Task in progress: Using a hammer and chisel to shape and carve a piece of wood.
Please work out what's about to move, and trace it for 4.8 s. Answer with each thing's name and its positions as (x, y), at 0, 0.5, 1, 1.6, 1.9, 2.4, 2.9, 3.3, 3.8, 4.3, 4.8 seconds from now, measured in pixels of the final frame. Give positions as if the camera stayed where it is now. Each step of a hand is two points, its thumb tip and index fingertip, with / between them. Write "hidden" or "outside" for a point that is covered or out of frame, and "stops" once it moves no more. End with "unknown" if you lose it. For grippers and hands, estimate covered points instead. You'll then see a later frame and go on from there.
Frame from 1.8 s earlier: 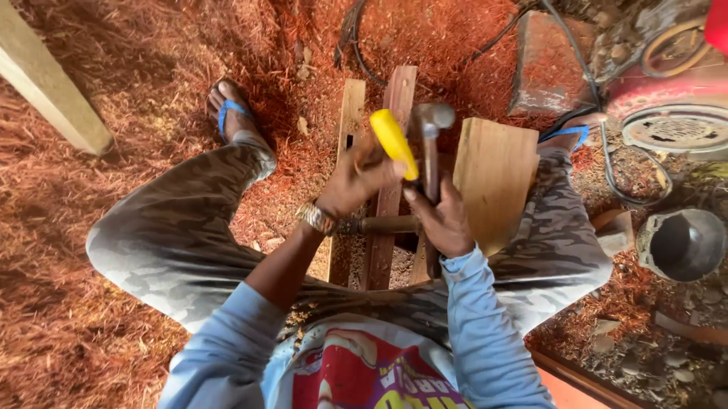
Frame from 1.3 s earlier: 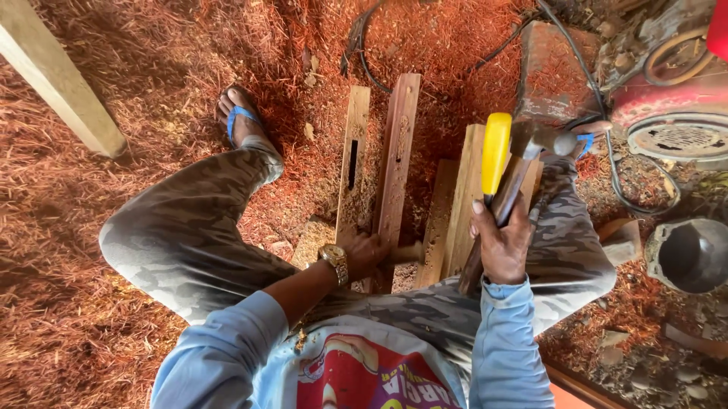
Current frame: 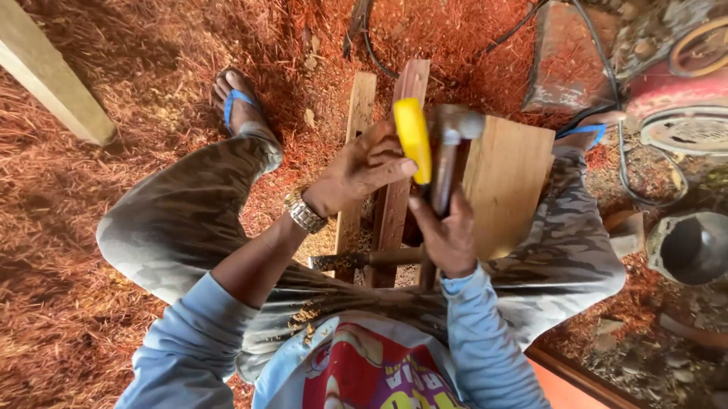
claw hammer: (445, 170) (475, 202) (469, 216) (465, 219) (462, 220) (458, 211) (414, 201) (399, 196) (405, 200) (420, 211) (417, 224)
yellow-handled chisel: (414, 145) (352, 163) (358, 172) (364, 170) (365, 172) (373, 181) (378, 185) (369, 184) (371, 185) (364, 169) (369, 182)
left hand: (408, 171)/(407, 130) (381, 174)/(372, 166) (390, 172)/(369, 178) (396, 177)/(376, 179) (396, 177)/(377, 179) (402, 188)/(386, 186) (379, 161)/(397, 157) (371, 166)/(388, 165) (370, 168)/(382, 166) (382, 183)/(384, 175) (384, 185)/(384, 183)
right hand: (417, 202)/(425, 195) (442, 229)/(460, 208) (440, 244)/(457, 221) (437, 243)/(455, 218) (434, 244)/(456, 212) (437, 240)/(454, 213) (413, 235)/(432, 192) (408, 236)/(423, 195) (411, 239)/(429, 196) (411, 236)/(435, 199) (408, 239)/(432, 206)

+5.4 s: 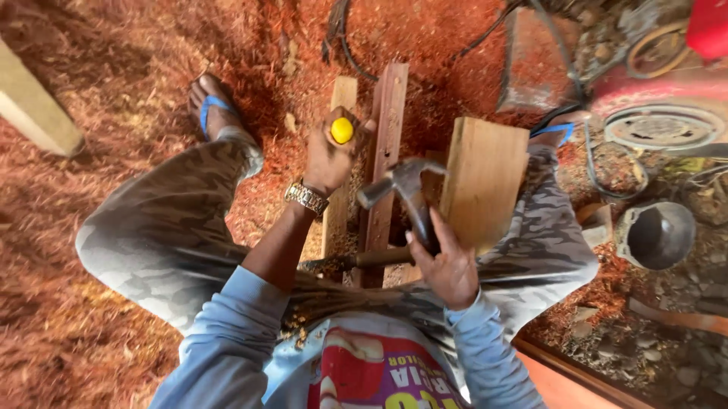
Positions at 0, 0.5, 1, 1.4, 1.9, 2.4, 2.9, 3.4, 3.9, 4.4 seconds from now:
claw hammer: (415, 207) (424, 197) (394, 179) (364, 169) (374, 183) (370, 194) (390, 208) (412, 203) (473, 194) (414, 190)
yellow-handled chisel: (341, 132) (327, 163) (328, 161) (333, 171) (335, 169) (338, 167) (341, 165) (346, 174) (361, 166) (361, 169)
left hand: (363, 121)/(353, 123) (357, 155)/(341, 165) (357, 161)/(349, 158) (330, 158)/(342, 157) (344, 169)/(351, 155) (364, 172)/(375, 163) (366, 157)/(370, 154) (373, 187)/(368, 180) (366, 154)/(374, 152) (360, 152)/(368, 153)
right hand: (412, 239)/(431, 209) (415, 228)/(436, 190) (393, 211)/(413, 159) (393, 214)/(380, 156) (390, 212)/(386, 162) (393, 226)/(391, 179) (402, 233)/(407, 188) (410, 231)/(426, 216) (441, 216)/(489, 172) (412, 217)/(429, 181)

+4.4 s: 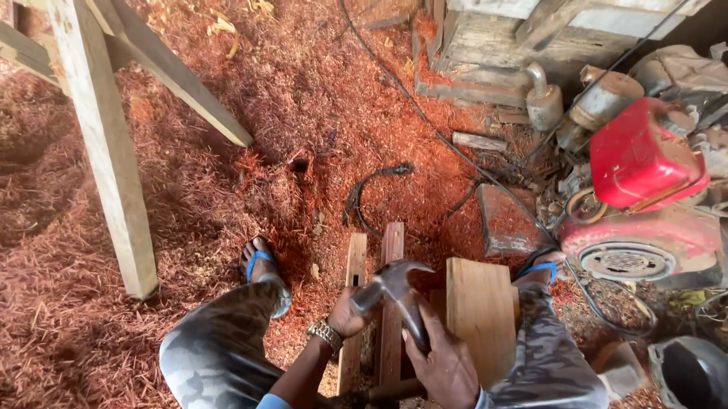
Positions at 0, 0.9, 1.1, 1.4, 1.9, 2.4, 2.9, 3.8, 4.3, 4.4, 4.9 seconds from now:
claw hammer: (407, 307) (412, 300) (413, 311) (415, 305) (413, 310) (435, 320) (430, 323) (435, 332) (430, 330) (430, 334) (438, 334)
yellow-handled chisel: (368, 298) (368, 303) (371, 304) (371, 299) (364, 250) (370, 375) (351, 377) (332, 277) (360, 288) (350, 256) (364, 242)
left hand: (367, 284)/(373, 285) (368, 293)/(380, 291) (375, 299)/(384, 304) (369, 305)/(372, 299) (382, 249)/(375, 256) (378, 379)/(384, 369) (353, 369)/(369, 361) (361, 271)/(357, 267) (374, 287)/(371, 285) (370, 261)/(369, 259) (375, 235)/(369, 240)
right hand: (409, 332)/(418, 298) (406, 339)/(419, 300) (398, 334)/(404, 303) (403, 340)/(410, 302) (407, 336)/(428, 311) (431, 348)/(426, 329) (425, 352)/(430, 329) (418, 356)/(433, 332) (413, 356)/(431, 330) (414, 356)/(430, 332) (422, 356)/(440, 334)

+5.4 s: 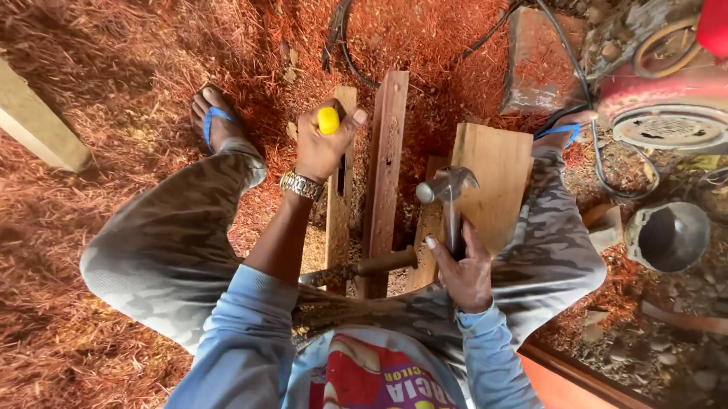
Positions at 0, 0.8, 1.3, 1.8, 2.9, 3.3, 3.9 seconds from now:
claw hammer: (452, 215) (457, 112) (472, 51) (437, 54) (478, 53) (373, 124) (454, 90)
yellow-handled chisel: (328, 122) (356, 102) (346, 101) (352, 108) (348, 120) (345, 145) (347, 132)
left hand: (361, 117)/(348, 117) (360, 100)/(361, 97) (361, 106)/(356, 101) (344, 105)/(354, 103) (350, 120)/(355, 119) (363, 139)/(360, 131) (334, 120)/(349, 116)
right hand: (433, 244)/(457, 215) (442, 152)/(460, 114) (441, 41)/(440, 30) (414, 69)/(419, 37) (446, 48)/(455, 42) (408, 139)/(390, 100) (434, 128)/(458, 76)

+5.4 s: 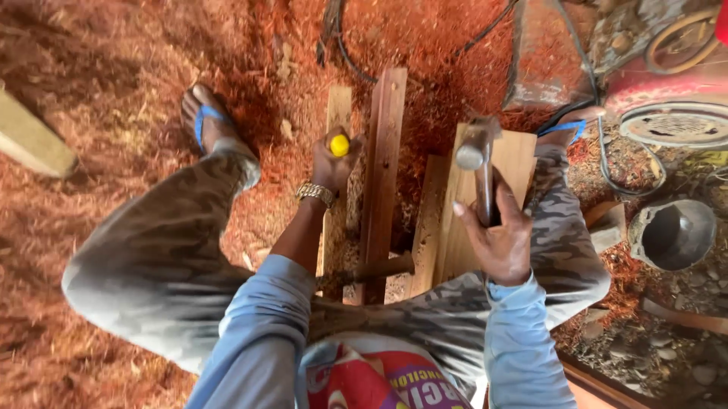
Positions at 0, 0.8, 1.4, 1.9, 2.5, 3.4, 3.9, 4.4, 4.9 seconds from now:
claw hammer: (483, 182) (491, 201) (487, 198) (469, 217) (481, 220) (502, 218) (539, 243) (513, 254) (491, 258)
yellow-handled chisel: (339, 145) (325, 113) (349, 130) (340, 119) (333, 113) (374, 242) stops
wooden-handled chisel: (359, 273) (359, 273) (359, 273) (359, 273) (359, 273) (386, 259) (394, 169) (393, 152) (380, 133)
left hand: (337, 123)/(342, 123) (344, 130)/(357, 125) (376, 126)/(366, 126) (326, 90)/(347, 96) (345, 94)/(350, 89) (398, 266)/(406, 252) (408, 185)/(421, 151) (400, 167)/(403, 104) (410, 150)/(403, 116)
right hand: (458, 200)/(487, 160) (466, 224)/(494, 195) (462, 217)/(490, 184) (450, 231)/(476, 204) (456, 235)/(482, 204) (473, 237)/(505, 207) (497, 256)/(538, 226) (474, 267)/(513, 242) (456, 270)/(483, 266)

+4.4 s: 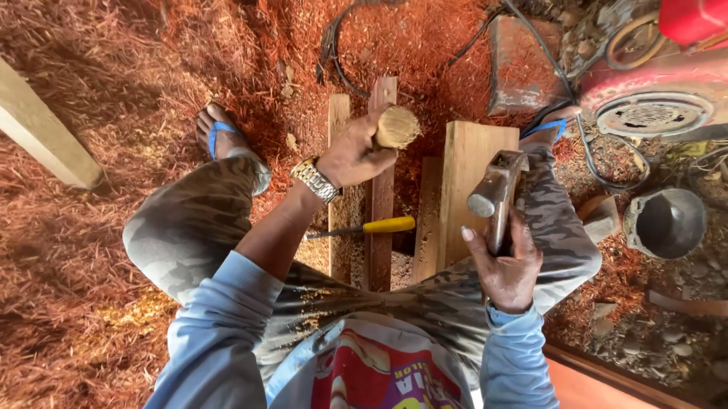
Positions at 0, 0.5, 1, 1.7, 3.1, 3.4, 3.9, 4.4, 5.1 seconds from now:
claw hammer: (500, 210) (482, 218) (466, 217) (435, 184) (408, 152) (404, 152) (417, 149) (402, 146) (385, 156)
wooden-handled chisel: (389, 134) (376, 116) (380, 137) (374, 138) (362, 129) (351, 132) (367, 130) (368, 142) (354, 151)
left hand: (397, 153)/(395, 95) (404, 134)/(396, 106) (402, 158)/(397, 122) (389, 155)/(400, 125) (372, 149)/(376, 125) (370, 151)/(371, 127) (375, 129)/(378, 116) (378, 148)/(394, 138) (374, 158)/(375, 152)
right hand: (468, 228)/(499, 199) (452, 232)/(476, 227) (443, 233)/(469, 223) (417, 210)/(445, 172) (413, 182)/(429, 144) (402, 187)/(418, 142) (416, 179)/(436, 135) (412, 177)/(426, 135) (401, 188)/(410, 145)

